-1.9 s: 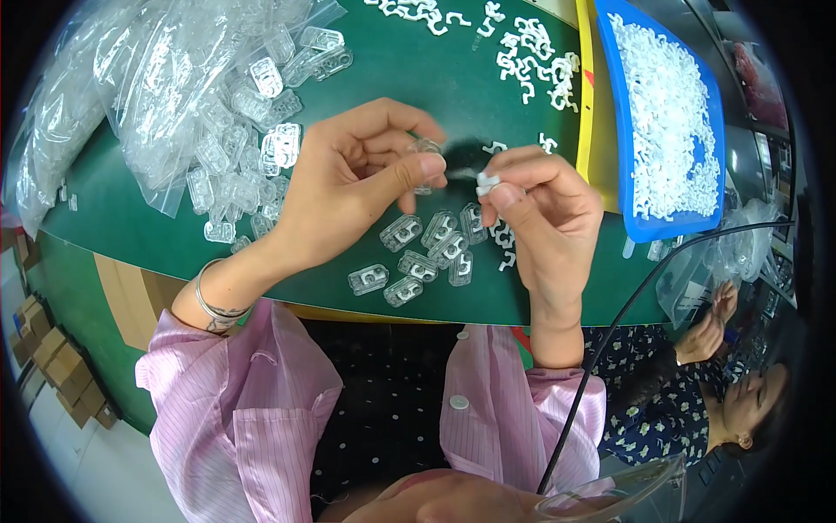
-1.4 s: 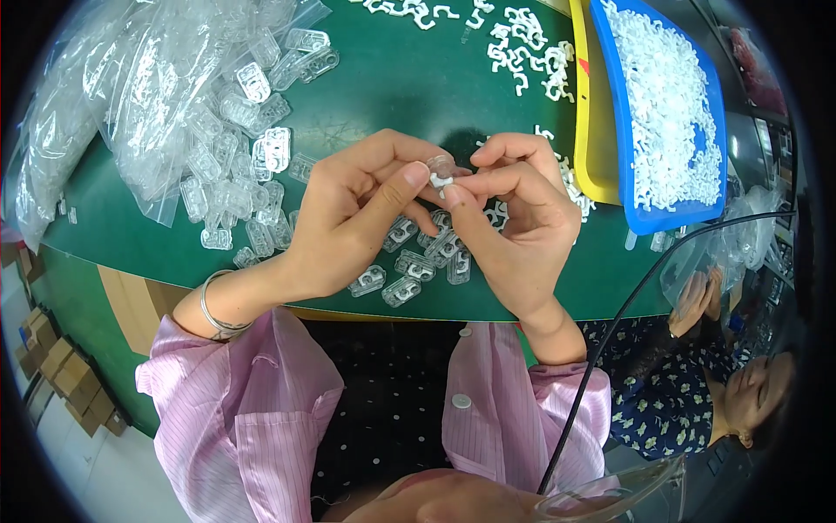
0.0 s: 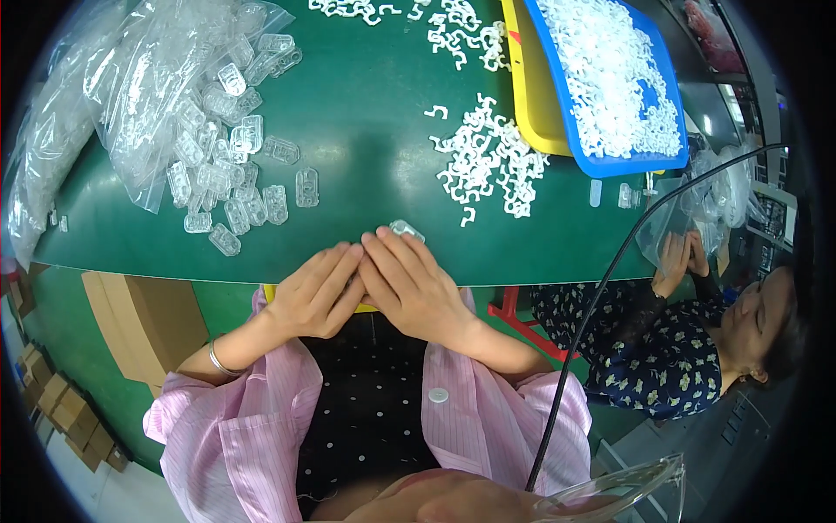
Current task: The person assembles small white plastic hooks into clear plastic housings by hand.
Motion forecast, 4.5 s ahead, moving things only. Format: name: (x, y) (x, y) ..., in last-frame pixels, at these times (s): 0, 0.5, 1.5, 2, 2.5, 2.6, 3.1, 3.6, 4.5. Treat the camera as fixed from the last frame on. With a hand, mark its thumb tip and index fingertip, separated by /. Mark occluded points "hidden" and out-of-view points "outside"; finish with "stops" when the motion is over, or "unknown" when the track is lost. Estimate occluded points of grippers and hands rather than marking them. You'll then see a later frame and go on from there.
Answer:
bunch of clear housings with white hooks: (402, 237) (350, 296) hidden hidden hidden hidden hidden hidden hidden
clear plastic housing: (307, 187) (307, 187) (307, 187) (352, 146) (351, 150) (348, 154) (364, 143) (397, 151) (381, 143)
white plastic hook: hidden hidden hidden hidden hidden hidden hidden (473, 153) (432, 132)
left hand: (352, 280)/(355, 256) (325, 311)/(338, 301) (283, 184)/(311, 167) (334, 152)/(346, 128) (337, 155)/(346, 130) (334, 159)/(343, 130) (353, 142)/(359, 118) (381, 161)/(399, 123) (368, 133)/(380, 120)
right hand: (372, 290)/(366, 255) (371, 312)/(365, 297) (428, 172)/(432, 158) (451, 162)/(458, 139) (463, 165)/(472, 148) (462, 166)/(472, 155) (475, 162)/(484, 155) (486, 147)/(492, 145) (445, 136)/(418, 115)

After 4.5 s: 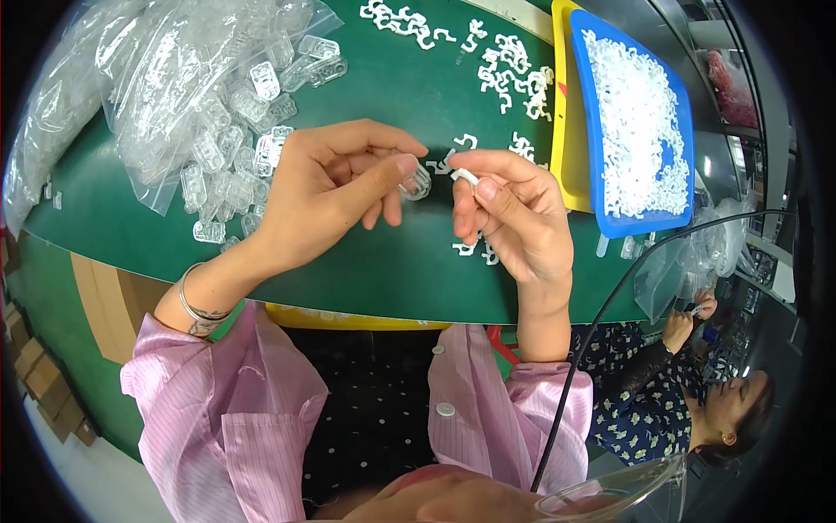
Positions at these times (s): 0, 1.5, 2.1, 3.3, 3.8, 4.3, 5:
clear plastic housing: (414, 182) (432, 184) (427, 205) hidden (418, 225) stops
white plastic hook: (465, 177) (447, 175) (429, 201) hidden (420, 220) stops
white plastic hook: hidden hidden hidden hidden (469, 141) (486, 167) (491, 175)
left hand: (403, 170)/(415, 157) (421, 195)/(434, 158) (411, 209)/(440, 175) (412, 237)/(418, 218) (286, 150)/(302, 112) (428, 180)/(448, 145) (425, 184)/(441, 154)
right hand: (483, 189)/(458, 161) (448, 184)/(456, 170) (448, 224)/(446, 206) (449, 183)/(449, 153) (475, 150)/(485, 145) (486, 169)/(492, 171) (493, 170)/(488, 147)

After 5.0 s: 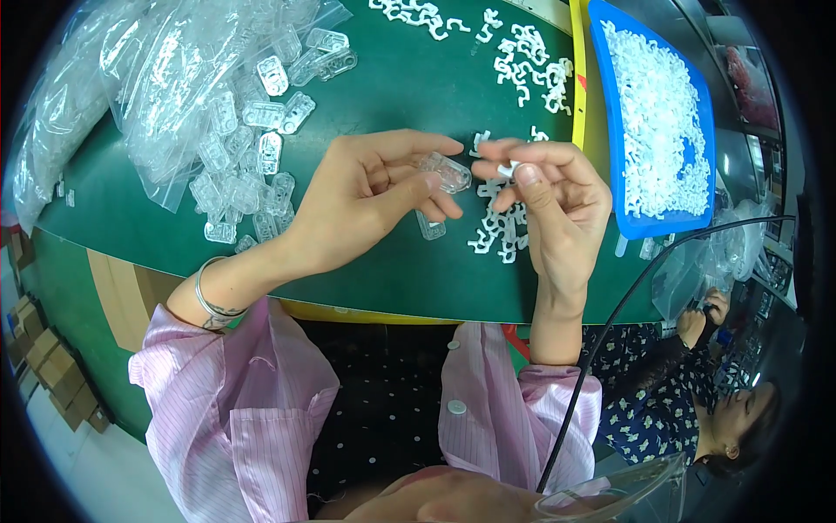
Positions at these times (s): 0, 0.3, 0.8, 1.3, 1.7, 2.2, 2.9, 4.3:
clear plastic housing: (445, 173) (456, 173) (441, 169) (444, 194) (436, 186) (442, 213) (416, 247) (416, 247)
white plastic hook: (508, 171) (465, 210) (492, 195) (442, 196) (445, 194) (437, 196) (420, 244) (420, 244)
left hand: (440, 180)/(456, 149) (438, 176)/(459, 156) (444, 194)/(460, 144) (439, 208)/(458, 174) (437, 196)/(460, 175) (442, 209)/(457, 183) (295, 127)/(295, 102) (422, 132)/(451, 158)
right hand: (510, 167)/(506, 142) (479, 213)/(472, 194) (490, 220)/(490, 193) (457, 204)/(460, 193) (455, 198)/(461, 178) (446, 205)/(452, 198) (497, 142)/(498, 132) (529, 151)/(520, 127)

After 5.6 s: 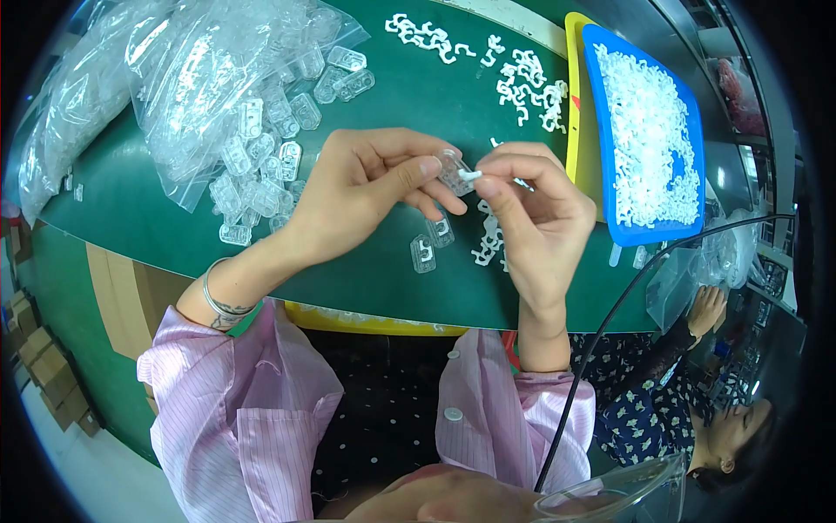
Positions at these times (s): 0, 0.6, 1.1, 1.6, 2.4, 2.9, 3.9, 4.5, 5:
clear plastic housing: (453, 171) (441, 180) (420, 223) (400, 262) stops
white plastic hook: (470, 175) (441, 192) (422, 225) (403, 259) stops
clear plastic housing: (362, 167) (362, 167) (362, 167) (386, 160) (448, 186) (449, 174) (459, 183) (457, 181) (446, 201)
white plastic hook: (496, 143) (496, 143) (496, 143) (484, 157) (472, 175) (446, 180) (474, 188) (461, 185) (453, 203)
left hand: (434, 158)/(457, 157) (440, 178)/(449, 177) (404, 276)/(410, 249) (384, 172)/(385, 145) (433, 181)/(456, 154) (427, 167)/(450, 154) (448, 189)/(476, 151) (444, 190)/(465, 174) (440, 205)/(458, 184)
right hand: (479, 181)/(481, 168) (441, 192)/(456, 188) (512, 157)/(515, 152) (489, 160)/(492, 152) (478, 180)/(474, 159) (453, 192)/(457, 183) (484, 194)/(477, 177) (463, 190)/(477, 184) (451, 209)/(464, 198)

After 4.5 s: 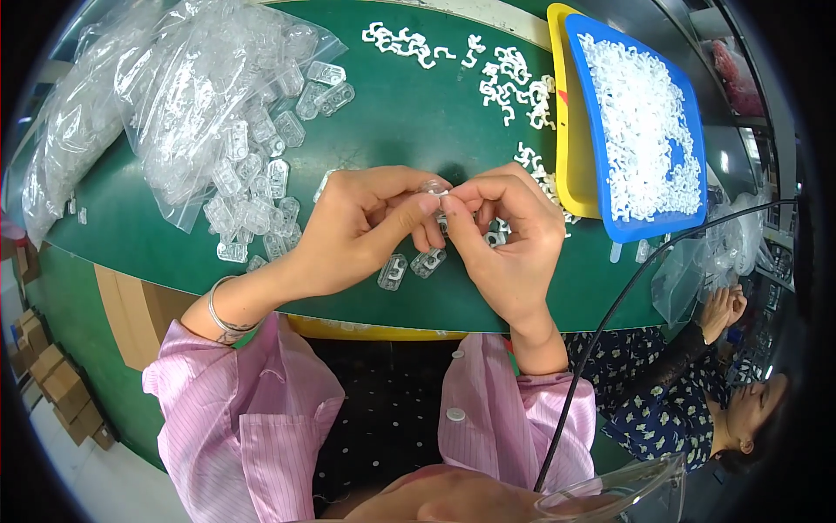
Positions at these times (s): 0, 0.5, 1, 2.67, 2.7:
clear plastic housing: (436, 192) (427, 212) hidden hidden hidden
white plastic hook: (443, 195) (432, 216) hidden hidden hidden
clear plastic housing: (325, 186) (325, 186) (325, 186) (432, 202) (432, 203)
left hand: (426, 201)/(448, 182) (421, 217)/(439, 194) (415, 242)/(407, 227) (423, 204)/(433, 183) (422, 206)/(431, 186)
right hand: (447, 199)/(460, 192) (435, 219)/(446, 208) (496, 194)/(501, 167) (441, 196)/(453, 186) (440, 198)/(452, 188)

